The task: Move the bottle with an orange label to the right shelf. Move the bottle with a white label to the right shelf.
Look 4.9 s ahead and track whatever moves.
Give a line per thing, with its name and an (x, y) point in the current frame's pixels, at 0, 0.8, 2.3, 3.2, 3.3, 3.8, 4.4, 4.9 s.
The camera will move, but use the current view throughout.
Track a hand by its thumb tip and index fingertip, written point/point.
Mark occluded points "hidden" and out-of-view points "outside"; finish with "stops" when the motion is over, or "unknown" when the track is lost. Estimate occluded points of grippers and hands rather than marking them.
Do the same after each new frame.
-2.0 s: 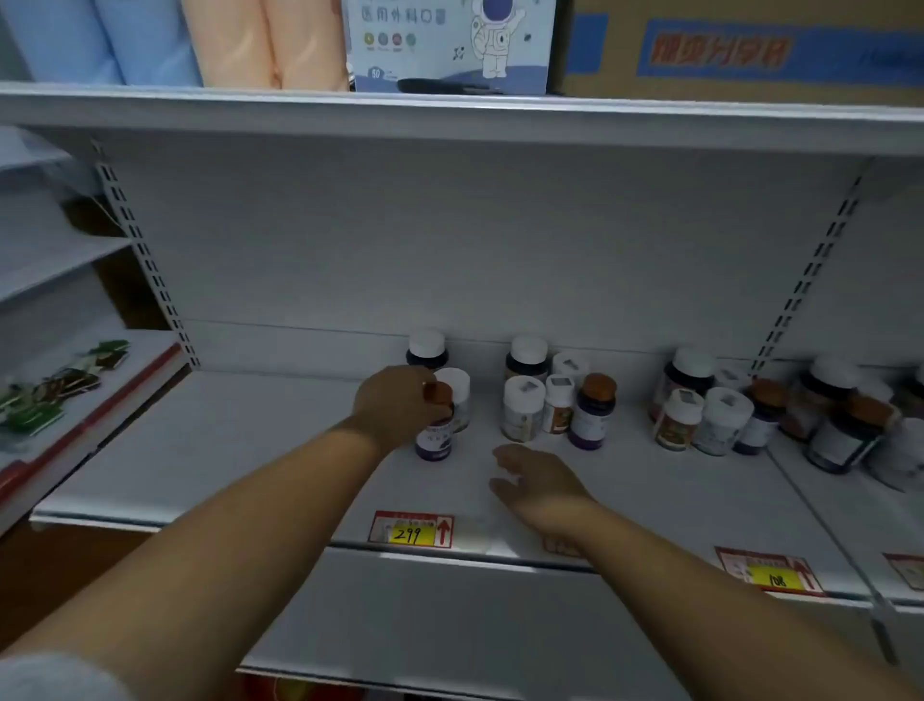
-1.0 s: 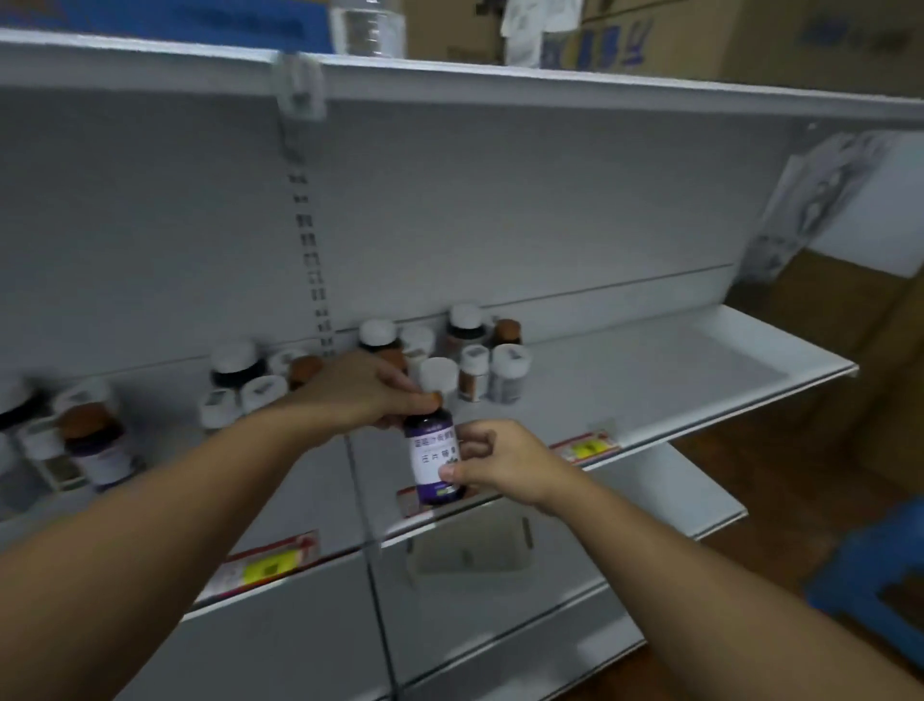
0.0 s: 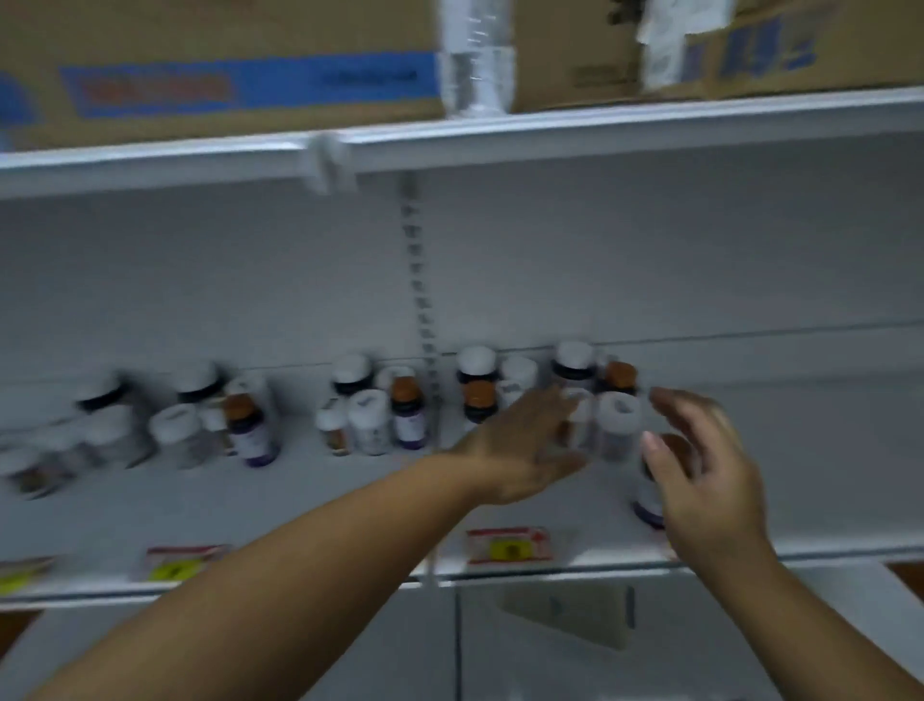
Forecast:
small white bottle with orange label: hidden (22, 459) (474, 484) hidden hidden hidden (474, 485) (474, 485)
white bottle with white and gold label: (124, 435) (124, 435) (124, 435) (124, 435) (124, 435) (126, 437) (96, 445) (164, 495)
left hand: (571, 449)/(562, 391) (29, 432)/(30, 414) (482, 482)/(486, 452) (54, 435)/(61, 438) (82, 428)/(90, 407) (125, 431)/(137, 401) (89, 432)/(113, 401) (149, 509)/(180, 474)
right hand: (621, 431)/(624, 393) (72, 526)/(97, 486) (465, 509)/(476, 497) (86, 487)/(119, 447) (85, 487)/(122, 451) (126, 497)/(143, 479) (89, 464)/(103, 436) (137, 530)/(184, 480)

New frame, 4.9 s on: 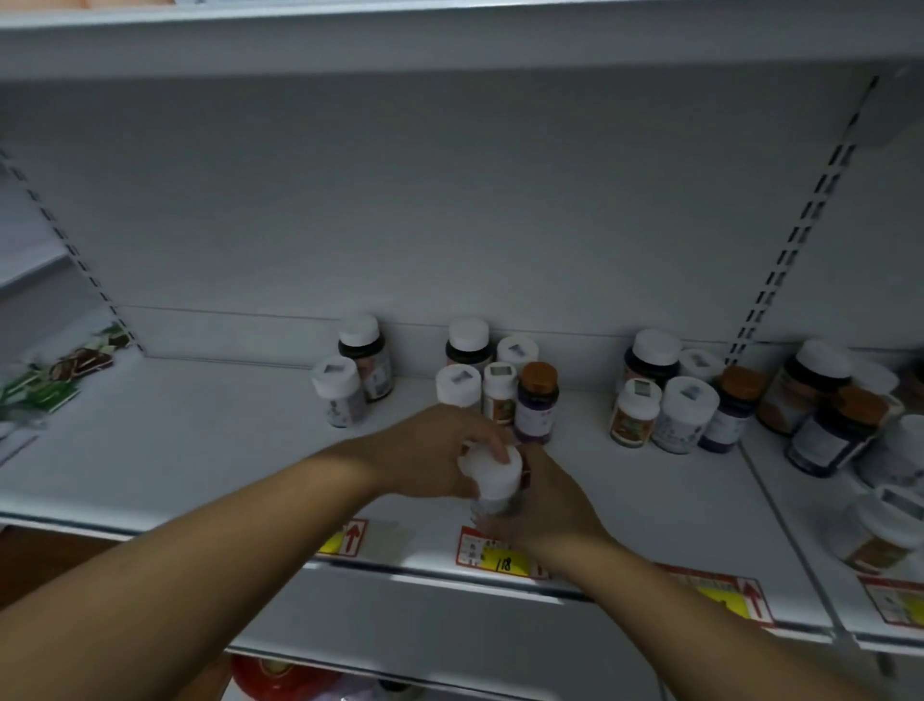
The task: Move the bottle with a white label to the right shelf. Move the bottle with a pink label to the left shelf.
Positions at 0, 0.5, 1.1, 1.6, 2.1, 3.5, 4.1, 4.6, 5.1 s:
white bottle with white and blue label: (339, 392) (338, 391) (362, 396) (686, 452) (682, 522) stops
dark pink-label bottle with white cap: (365, 357) (365, 357) (365, 357) (365, 357) (365, 357) (324, 432) (307, 457) stops
white bottle with white and gold label: (458, 389) (458, 389) (458, 389) (458, 389) (458, 389) (458, 389) (454, 403) (443, 402) (527, 391)
left hand: (486, 494)/(510, 457) (334, 405)/(342, 365) (374, 360)/(373, 352) (719, 457)/(704, 412) (741, 513)/(713, 428) (296, 417)/(329, 364) (281, 421)/(308, 345) (399, 416)/(399, 387) (534, 440)/(519, 373)
right hand: (465, 513)/(491, 459) (451, 423)/(457, 391) (342, 424)/(364, 374) (662, 494)/(661, 421) (685, 527)/(702, 460) (295, 471)/(333, 418) (442, 386)/(445, 362) (442, 399)/(436, 385) (549, 368)/(531, 326)

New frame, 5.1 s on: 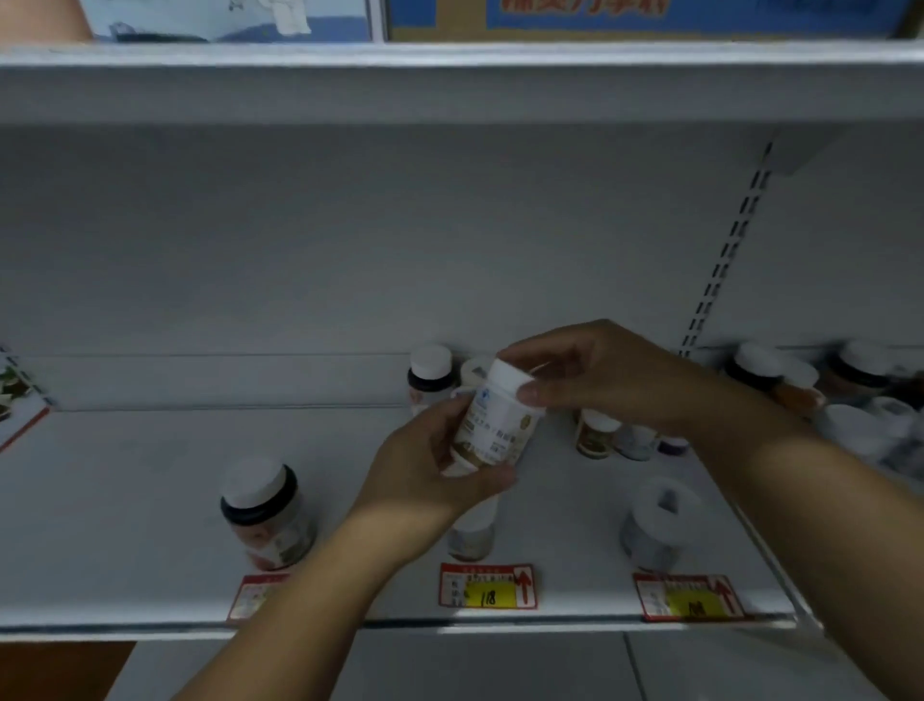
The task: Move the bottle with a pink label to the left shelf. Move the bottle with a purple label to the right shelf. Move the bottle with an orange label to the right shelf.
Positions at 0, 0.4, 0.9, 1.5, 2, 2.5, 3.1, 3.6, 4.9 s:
white bottle with white and gold label: (498, 418) (525, 507) stops
purple-label bottle with orange cap: (498, 433) (498, 433) (502, 423) (889, 423) outside outside hidden hidden outside
small white bottle with orange label: (466, 418) (466, 418) (466, 418) (466, 418) (466, 418) (466, 418) (466, 418) (467, 421) outside
left hand: (511, 469)/(490, 402) (467, 485)/(462, 457) (449, 445)/(444, 425) (912, 487)/(903, 432) outside outside (803, 426)/(788, 392) (427, 461)/(435, 434) (878, 443)/(846, 425)
right hand: (520, 395)/(499, 353) (525, 513)/(505, 469) (499, 400)/(509, 395) (890, 348)/(879, 363) outside outside (787, 430)/(771, 411) (476, 404)/(459, 388) outside/(909, 481)

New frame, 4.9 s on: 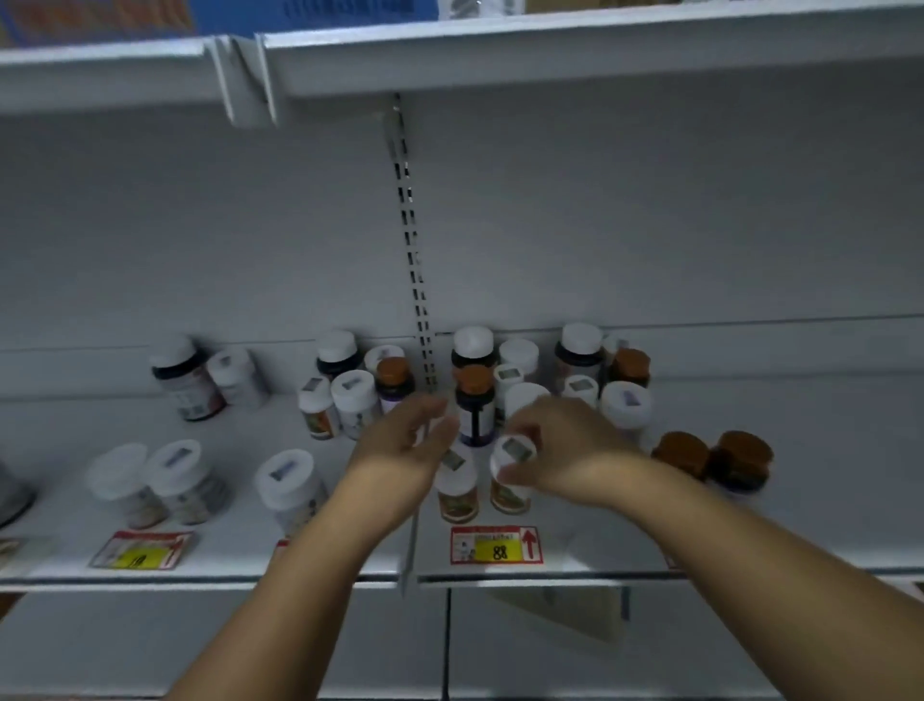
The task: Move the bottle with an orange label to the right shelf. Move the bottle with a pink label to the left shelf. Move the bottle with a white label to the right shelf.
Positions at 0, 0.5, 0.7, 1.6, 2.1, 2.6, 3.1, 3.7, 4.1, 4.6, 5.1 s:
dark pink-label bottle with white cap: (186, 379) (186, 379) (186, 379) (60, 371) (21, 458) (31, 480) stops
white bottle with white and blue label: (237, 379) (237, 379) (237, 379) (237, 379) (237, 379) (224, 382) (139, 371) (335, 401) (350, 486) stops
small white bottle with orange label: (319, 408) (319, 408) (319, 408) (319, 408) (319, 408) (319, 408) (319, 408) (319, 408) (319, 408) (316, 411) (303, 372)
left hand: (448, 413)/(450, 399) (258, 401)/(267, 384) (106, 409)/(116, 388) outside outside outside outside/(60, 370) (200, 391)/(236, 362) (282, 461)/(287, 440) (228, 432)/(222, 411) (291, 369)/(296, 348)
right hand: (493, 469)/(507, 451) (324, 348)/(349, 361) (182, 355)/(203, 334) (3, 321)/outside outside (161, 356)/(205, 339) (105, 353)/(71, 311) (298, 388)/(326, 364) (321, 491)/(342, 471) (316, 397)/(311, 381) (311, 331)/(301, 315)

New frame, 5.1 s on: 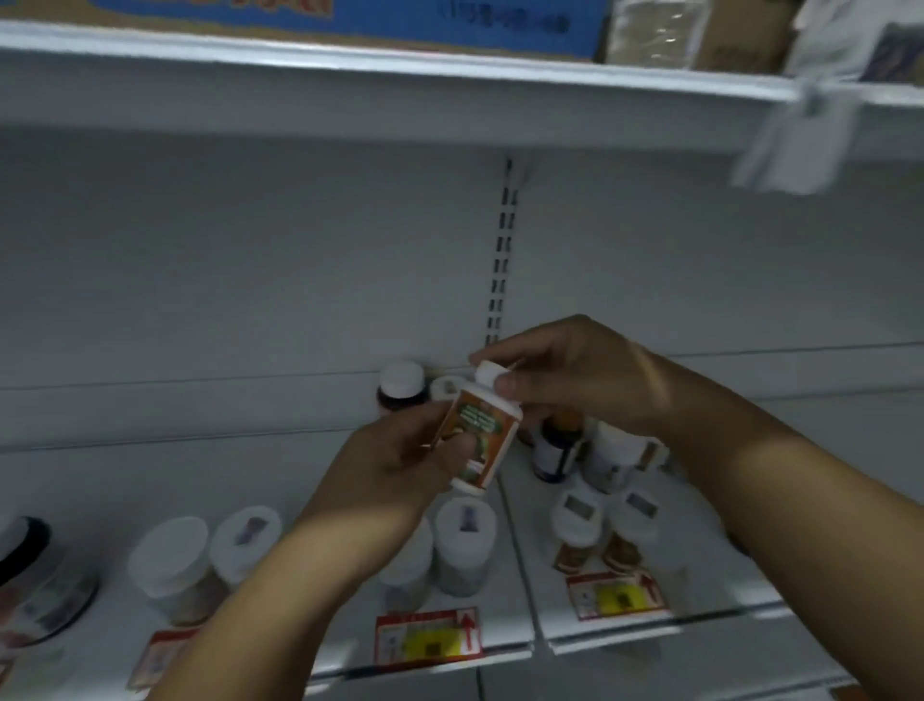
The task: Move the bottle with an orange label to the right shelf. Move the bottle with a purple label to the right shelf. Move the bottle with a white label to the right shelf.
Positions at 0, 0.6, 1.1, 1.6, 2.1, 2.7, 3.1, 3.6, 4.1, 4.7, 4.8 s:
small white bottle with orange label: (478, 429) (578, 453) (566, 478) stops
purple-label bottle with orange cap: (478, 424) (478, 424) (478, 424) (499, 416) (825, 405) (806, 437) (806, 449) (840, 447) hidden hidden hidden
left hand: (474, 428)/(494, 407) (551, 457)/(528, 440) (559, 461)/(556, 434) (472, 448)/(498, 427) (801, 421)/(813, 377) (734, 438)/(728, 424) (753, 486)/(736, 470) (757, 420)/(748, 395) (381, 436)/(387, 415) (416, 445)/(424, 408) (409, 445)/(421, 405)
right hand: (498, 384)/(477, 363) (588, 439)/(585, 427) (559, 445)/(568, 446) (499, 386)/(509, 400) (816, 348)/(787, 328) (778, 431)/(764, 417) (762, 460)/(737, 429) (698, 391)/(690, 378) (425, 446)/(428, 419) (447, 398)/(432, 394) (427, 401)/(428, 386)

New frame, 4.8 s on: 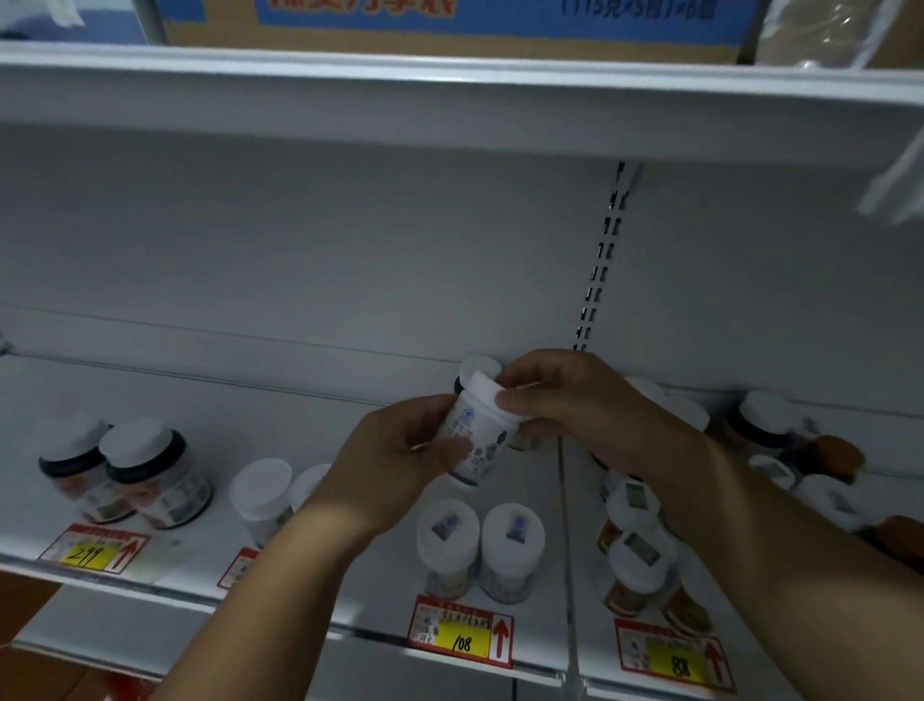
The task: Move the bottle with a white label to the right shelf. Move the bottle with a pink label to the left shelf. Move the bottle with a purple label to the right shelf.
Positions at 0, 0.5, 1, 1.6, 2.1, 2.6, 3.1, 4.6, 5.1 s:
white bottle with white and blue label: (478, 431) (460, 471) (462, 478) (462, 478) (462, 478) (462, 478) (462, 478) (462, 478) hidden
white bottle with white and gold label: (525, 405) (525, 405) (535, 409) (398, 384) (299, 436) (303, 443) stops
dark pink-label bottle with white cap: (476, 373) (476, 373) (476, 373) (476, 373) (476, 373) (466, 400) (221, 328) hidden hidden
purple-label bottle with orange cap: (641, 458) (641, 458) (641, 458) (641, 458) (641, 458) (641, 458) hidden hidden (653, 439)
left hand: (463, 440)/(481, 404) (446, 457)/(452, 472) (442, 441)/(444, 422) (402, 427)/(384, 386) (274, 428)/(286, 429) (264, 410)/(277, 396) (235, 374)/(219, 301) (546, 388)/(553, 390) (607, 422)/(617, 408)
right hand: (487, 401)/(491, 386) (450, 470)/(447, 446) (533, 384)/(536, 378) (444, 352)/(434, 339) (288, 448)/(298, 417) (454, 382)/(495, 359) (241, 297)/(248, 267) (583, 408)/(580, 403) (653, 410)/(659, 416)

